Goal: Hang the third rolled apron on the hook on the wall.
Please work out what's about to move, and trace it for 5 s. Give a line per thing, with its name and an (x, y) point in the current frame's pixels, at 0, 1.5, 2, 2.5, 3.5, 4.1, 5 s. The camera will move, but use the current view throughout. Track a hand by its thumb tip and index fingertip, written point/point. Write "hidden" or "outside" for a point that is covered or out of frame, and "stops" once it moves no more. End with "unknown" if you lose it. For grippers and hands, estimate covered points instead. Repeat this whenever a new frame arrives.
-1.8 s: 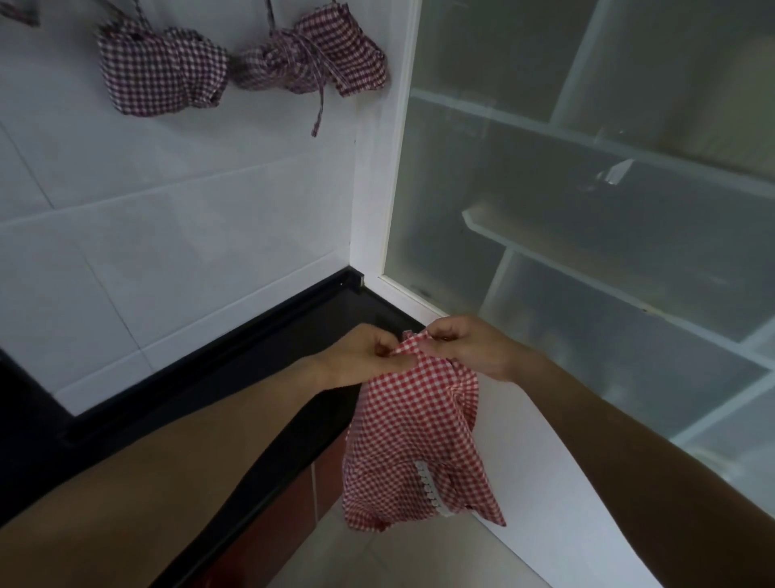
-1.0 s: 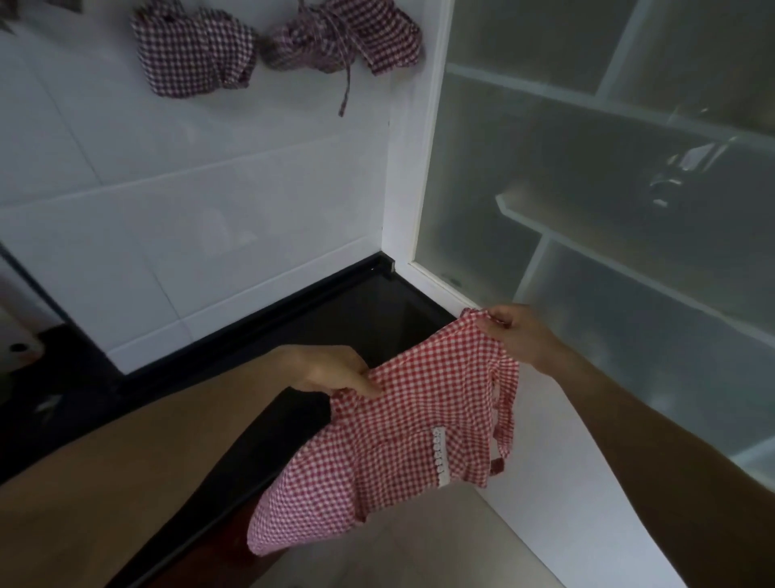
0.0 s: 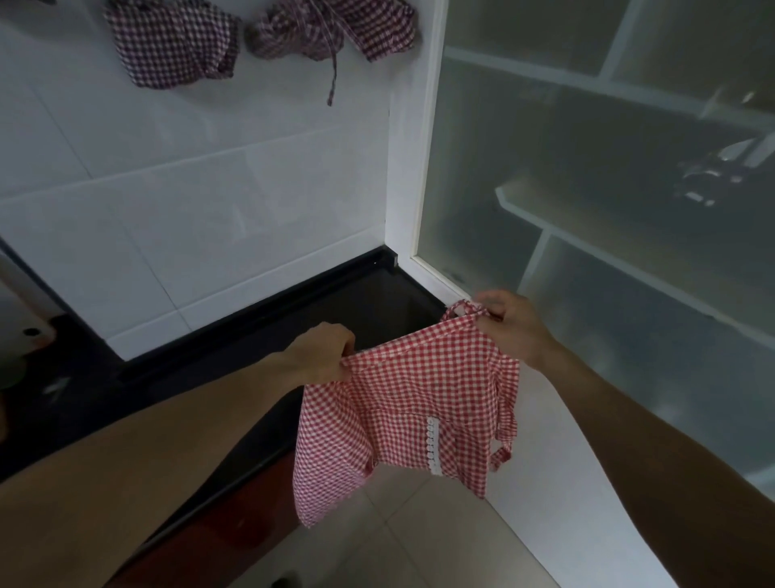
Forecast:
red and white checkered apron: (406, 410) (410, 390) (390, 377) (345, 394) (290, 368) (296, 356) (308, 352)
left hand: (353, 372)/(348, 363) (358, 369)/(336, 382) (337, 373)/(320, 376) (247, 389)/(218, 407) (170, 358)/(162, 369) (190, 364)/(175, 393) (207, 431)/(204, 444)
right hand: (472, 318)/(471, 299) (488, 310)/(487, 310) (494, 295)/(496, 292) (473, 297)/(473, 302) (366, 265)/(367, 272) (308, 348)/(312, 313) (344, 383)/(323, 340)

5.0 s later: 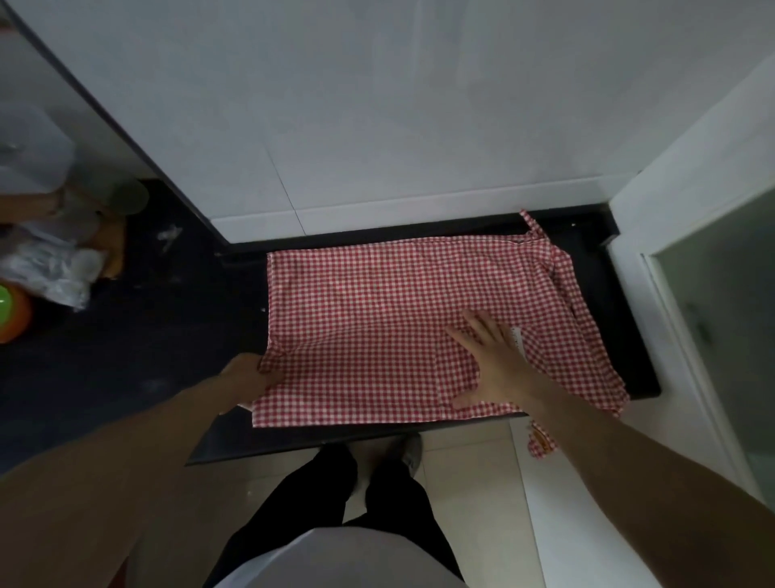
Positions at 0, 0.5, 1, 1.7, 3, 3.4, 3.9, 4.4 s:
red and white checkered apron: (424, 333) (407, 336) (319, 359) (336, 352) (363, 351) stops
left hand: (284, 373)/(278, 379) (258, 348)/(248, 355) (348, 350)/(341, 294) (380, 334)/(394, 272) (377, 333)/(395, 274) (413, 321)/(403, 262) (405, 322)/(399, 262) (408, 335)/(414, 276)
right hand: (450, 403)/(449, 324) (435, 406)/(426, 322) (360, 365)/(360, 342) (486, 318)/(487, 310) (686, 259)/(697, 255) (531, 335)/(539, 291) (568, 343)/(590, 325) (403, 255)/(422, 276)

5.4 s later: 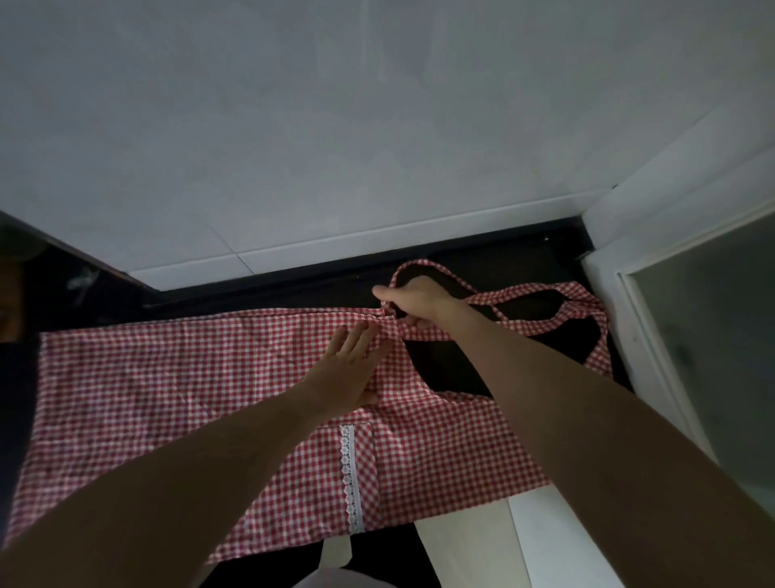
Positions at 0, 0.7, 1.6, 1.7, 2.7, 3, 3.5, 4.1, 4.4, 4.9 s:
red and white checkered apron: (333, 418) (331, 429) (337, 426) (338, 426) (308, 411) (306, 416) (310, 379) (338, 367) (337, 372) (291, 383)
left hand: (380, 394)/(391, 335) (379, 404)/(394, 345) (398, 388)/(399, 335) (407, 391)/(399, 335) (212, 354)/(210, 302) (210, 357)/(203, 326) (147, 305)/(153, 302) (179, 425)/(182, 417) (210, 442)/(192, 434) (151, 426)/(85, 394)
right hand: (375, 291)/(395, 301) (415, 258)/(413, 268) (488, 368)/(502, 320) (494, 363)/(508, 316) (350, 322)/(342, 294) (352, 331)/(360, 322) (416, 272)/(415, 274) (443, 375)/(422, 361) (421, 403)/(423, 372) (379, 412)/(358, 397)

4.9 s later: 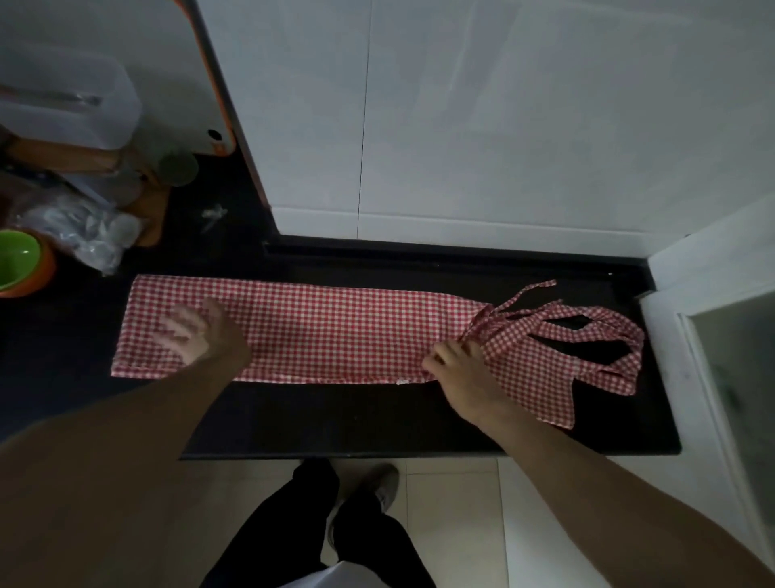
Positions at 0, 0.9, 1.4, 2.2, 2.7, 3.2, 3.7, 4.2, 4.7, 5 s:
red and white checkered apron: (369, 336) (367, 339) (375, 339) (373, 342) (374, 345) (351, 340) (358, 340) stops
left hand: (245, 342)/(203, 299) (398, 380)/(365, 313) (431, 385)/(427, 328) (424, 386)/(428, 332) (427, 414)/(425, 331) (407, 369)/(411, 329) (407, 368)/(409, 326) (405, 371)/(409, 326) (433, 375)/(438, 318) (430, 352)/(435, 312)
right hand: (441, 381)/(423, 364) (531, 371)/(541, 344) (471, 367)/(453, 334) (473, 455)/(479, 450) (497, 434)/(497, 437) (514, 363)/(518, 350) (639, 338)/(641, 328) (616, 370)/(630, 342) (529, 365)/(538, 360) (596, 361)/(608, 348)

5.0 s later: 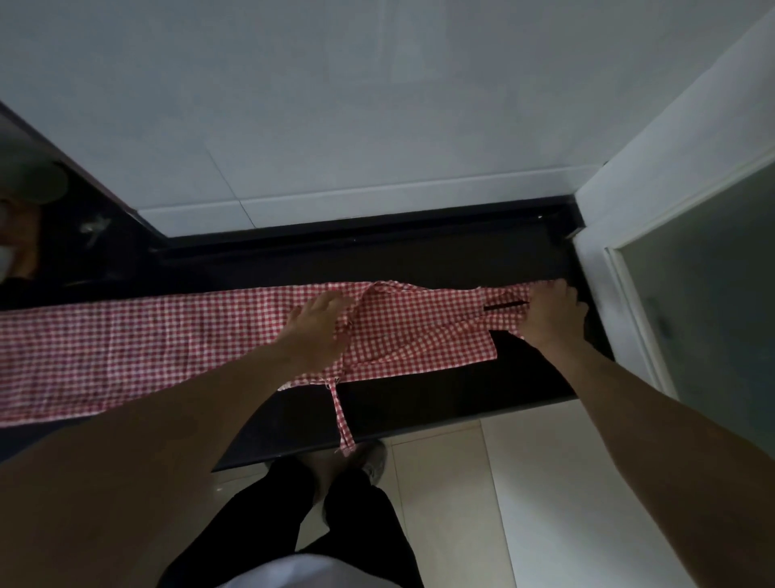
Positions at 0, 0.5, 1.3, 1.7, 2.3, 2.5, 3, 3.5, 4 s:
red and white checkered apron: (272, 336) (267, 339) (286, 326) (302, 346) (307, 360) (304, 364) (299, 376) (297, 383) (268, 375)
left hand: (348, 336)/(350, 293) (206, 329)/(202, 278) (184, 298)/(190, 295) (145, 346)/(154, 329) (123, 391)/(123, 360) (124, 387)/(128, 369) (210, 354)/(179, 344) (292, 380)/(291, 364) (304, 361)/(286, 349)
right hand: (525, 313)/(537, 297) (299, 314)/(307, 267) (342, 308)/(341, 300) (382, 342)/(373, 316) (377, 365)/(385, 362) (366, 385)/(389, 381) (342, 367)/(381, 377) (311, 389)/(325, 365) (396, 376)/(404, 348)

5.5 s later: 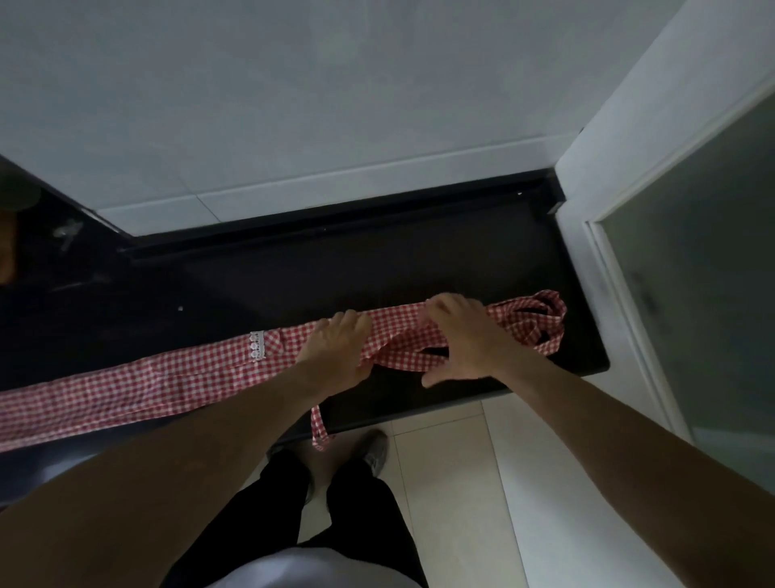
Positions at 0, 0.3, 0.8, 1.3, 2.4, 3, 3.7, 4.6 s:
red and white checkered apron: (279, 354) (283, 351) (286, 347) (279, 350) (297, 331) (360, 347) (273, 345) (326, 360)
left hand: (376, 358)/(369, 320) (380, 344)/(370, 324) (370, 336)/(372, 339) (392, 345)/(379, 340) (473, 309)/(473, 304) (467, 266)/(466, 296) (437, 304)/(427, 283) (406, 260)/(412, 317)
right hand: (421, 374)/(420, 317) (451, 340)/(446, 332) (457, 330)/(451, 320) (524, 284)/(518, 276) (525, 264)/(511, 249) (441, 322)/(446, 283) (463, 323)/(452, 293) (417, 314)/(433, 291)

